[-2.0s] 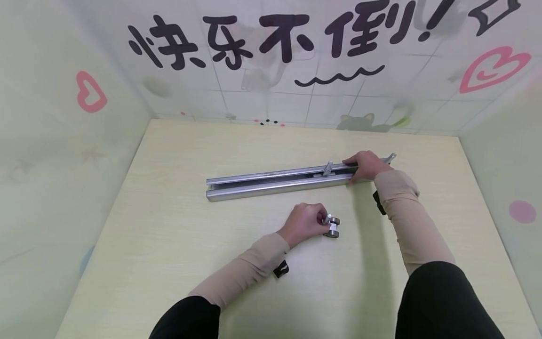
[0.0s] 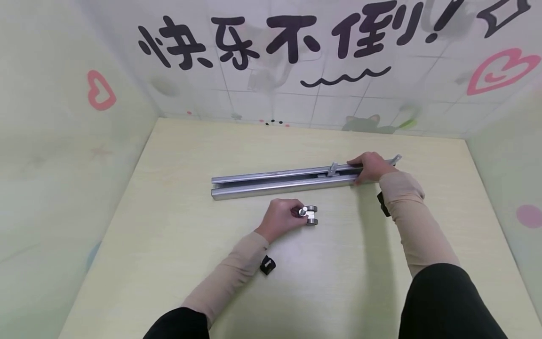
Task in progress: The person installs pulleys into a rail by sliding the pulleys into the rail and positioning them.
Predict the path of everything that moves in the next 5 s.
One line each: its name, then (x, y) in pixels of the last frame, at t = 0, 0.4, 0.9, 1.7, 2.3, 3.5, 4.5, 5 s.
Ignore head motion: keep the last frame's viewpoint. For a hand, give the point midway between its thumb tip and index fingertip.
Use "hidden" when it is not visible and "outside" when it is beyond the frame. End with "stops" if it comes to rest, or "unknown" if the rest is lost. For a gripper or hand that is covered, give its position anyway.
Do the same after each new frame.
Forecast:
metal four-wheel pulley with bolt: (306, 214) (286, 212) (264, 212) (225, 211) (201, 209) (195, 190) (203, 187) (207, 185)
left hand: (298, 214) (279, 211) (255, 213) (217, 212) (193, 209) (187, 189) (197, 185) (201, 186)

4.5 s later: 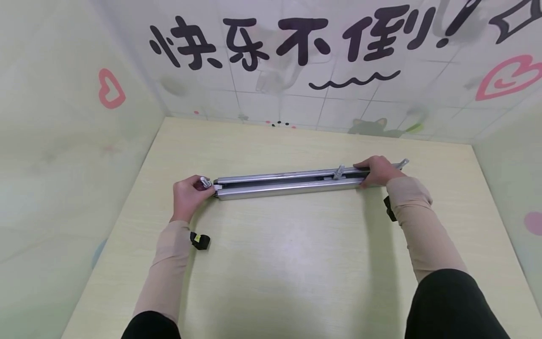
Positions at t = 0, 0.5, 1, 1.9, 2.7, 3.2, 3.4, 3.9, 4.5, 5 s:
metal four-wheel pulley with bolt: (210, 186) (213, 185) (216, 185) (215, 187) (219, 184) (223, 183) (224, 183) (229, 182) (232, 182) (234, 181)
left hand: (204, 185) (208, 186) (211, 185) (208, 183) (213, 181) (216, 181) (219, 180) (223, 180) (227, 181) (228, 181)

